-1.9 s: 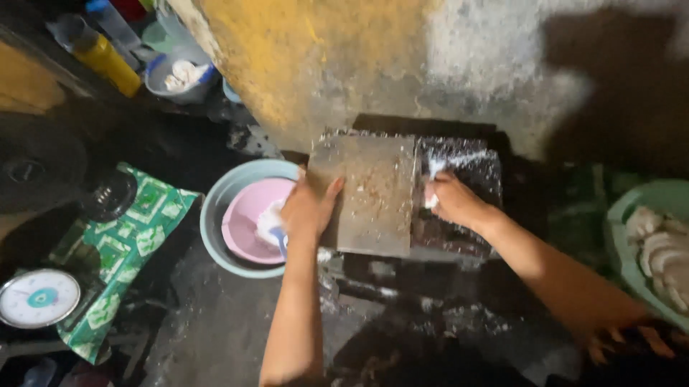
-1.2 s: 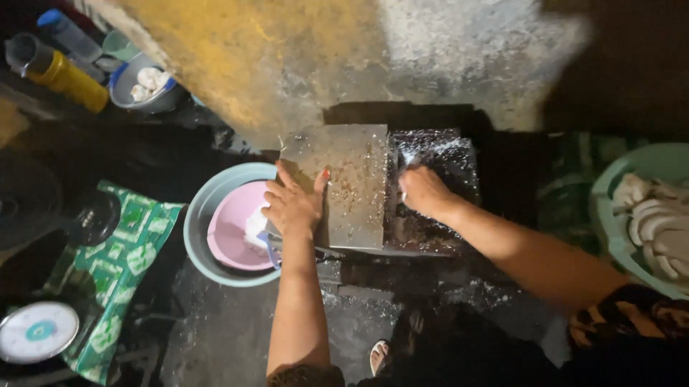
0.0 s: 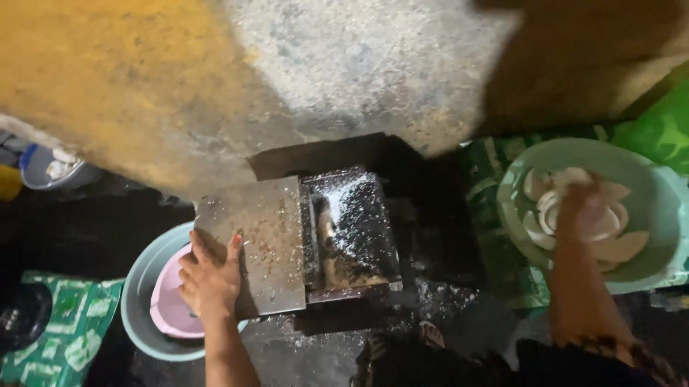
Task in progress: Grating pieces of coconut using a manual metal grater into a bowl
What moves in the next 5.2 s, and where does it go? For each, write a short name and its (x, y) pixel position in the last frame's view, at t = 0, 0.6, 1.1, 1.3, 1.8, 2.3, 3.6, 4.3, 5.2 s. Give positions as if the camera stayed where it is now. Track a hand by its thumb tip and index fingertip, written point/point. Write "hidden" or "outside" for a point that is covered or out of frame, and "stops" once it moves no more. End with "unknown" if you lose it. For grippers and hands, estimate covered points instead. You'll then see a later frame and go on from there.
white coconut piece: hidden (334, 226) (338, 213) (334, 216) (338, 201) (337, 224) (338, 206) (332, 210) (333, 230)
left hand: (235, 236)/(190, 234) (238, 233)/(196, 232) (235, 234)/(196, 232) (236, 233)/(197, 232) (235, 233)/(196, 231) (234, 233)/(196, 230) (241, 232)/(204, 225) stops
right hand: (596, 189)/(592, 175) (342, 243)/(330, 233) (347, 222)/(342, 215) (342, 223)/(334, 211) (347, 219)/(350, 199) (338, 233)/(348, 227) (338, 216)/(348, 207) (335, 213)/(339, 207) (338, 240)/(339, 236)

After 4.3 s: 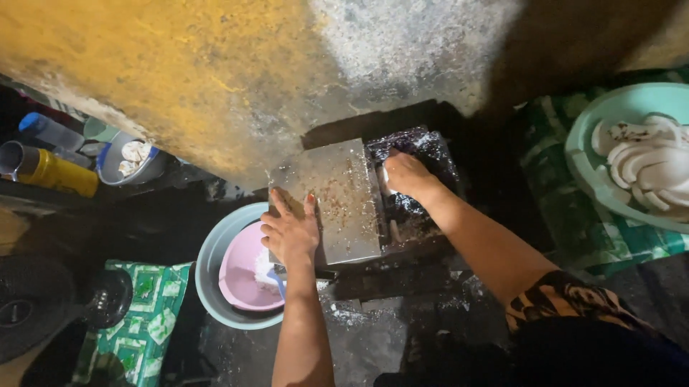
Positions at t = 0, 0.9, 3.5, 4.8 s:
white coconut piece: (386, 178) (389, 198) hidden hidden
left hand: (311, 194)/(273, 194) (310, 194)/(272, 194) (164, 352)/(148, 349) (274, 196)/(246, 210)
right hand: (391, 181)/(393, 175) (395, 207)/(395, 203) (345, 200)/(339, 182) (665, 166)/(666, 153)

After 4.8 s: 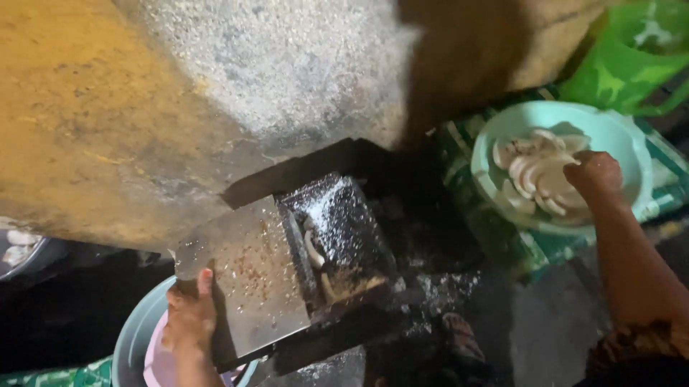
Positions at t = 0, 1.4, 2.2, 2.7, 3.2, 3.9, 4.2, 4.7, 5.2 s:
white coconut piece: hidden (326, 243) (319, 230) (322, 229) (325, 238) (327, 254) (326, 236) (325, 236) (319, 229)
left hand: (199, 270)/(169, 291) (207, 274)/(179, 295) (206, 273)/(184, 296) (209, 273)/(186, 299) (206, 274)/(187, 298) (205, 275)/(186, 299) (204, 276)/(186, 300) (223, 276)/(193, 274) (314, 276)/(242, 248)
right hand: (574, 168)/(572, 156) (337, 249)/(336, 244) (327, 242)/(328, 230) (325, 240)/(329, 228) (334, 249)/(332, 237) (336, 267)/(336, 257) (341, 249)/(341, 237) (337, 241)/(338, 233) (326, 245)/(324, 234)

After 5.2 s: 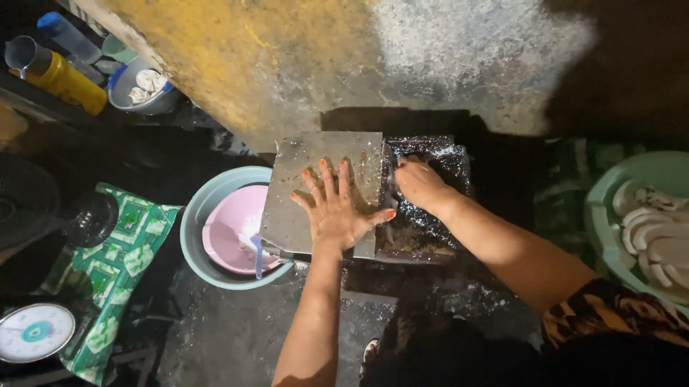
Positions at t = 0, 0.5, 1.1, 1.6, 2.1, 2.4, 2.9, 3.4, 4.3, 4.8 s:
white coconut piece: (399, 178) (401, 204) (401, 203) hidden hidden hidden hidden hidden hidden hidden
white coconut piece: hidden hidden hidden hidden hidden (669, 182) (409, 178) (399, 178) (409, 178) hidden
left hand: (395, 213)/(342, 161) (392, 211)/(342, 159) (391, 211)/(342, 161) (382, 214)/(341, 161) (374, 217)/(334, 161) (376, 216)/(337, 162) (392, 213)/(343, 161) (392, 210)/(344, 161) (391, 214)/(345, 162) (386, 217)/(346, 164)
right hand: (399, 195)/(401, 186) (403, 213)/(405, 199) (406, 208)/(407, 202) (381, 201)/(384, 206) (629, 189)/(638, 186) (664, 188)/(665, 192) (420, 189)/(415, 182) (407, 191)/(407, 185) (415, 188)/(418, 188) (391, 187)/(393, 188)

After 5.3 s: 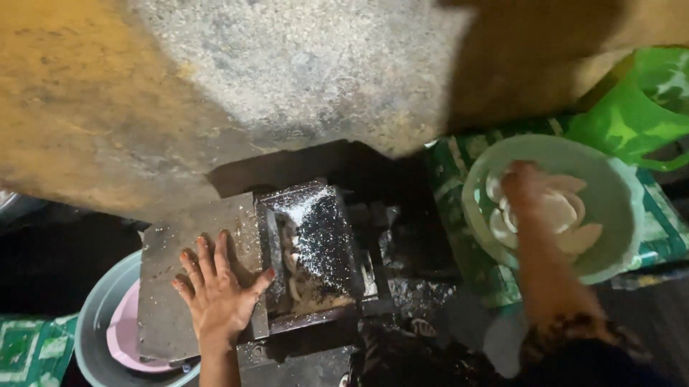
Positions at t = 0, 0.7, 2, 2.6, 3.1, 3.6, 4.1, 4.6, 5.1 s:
white coconut piece: hidden (343, 201) (305, 244) (300, 258) (310, 251) (319, 242) (305, 224) (308, 222) (311, 245)
right hand: (498, 178)/(505, 174) (368, 194)/(348, 191) (313, 258)/(317, 248) (313, 280)/(312, 273) (324, 271)/(322, 261) (325, 248)/(326, 236) (314, 239)/(311, 231) (321, 233)/(318, 217) (322, 251)/(319, 244)

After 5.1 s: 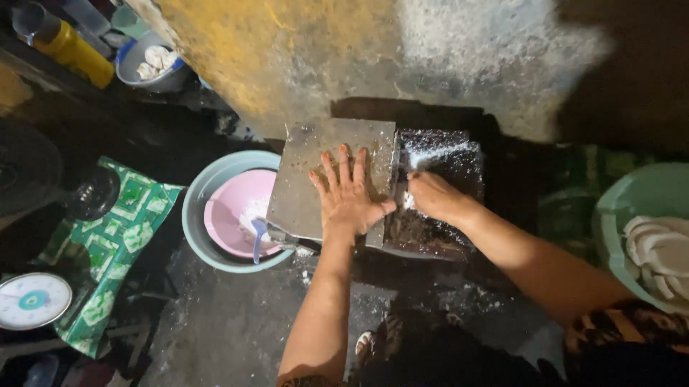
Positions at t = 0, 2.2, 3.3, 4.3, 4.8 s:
large white coconut piece: hidden (630, 199) (415, 204) (410, 193) (410, 199)
right hand: (417, 209)/(416, 201) (639, 212)/(667, 194) (424, 213)/(412, 195) (415, 189)/(410, 182) (416, 195)/(413, 193)

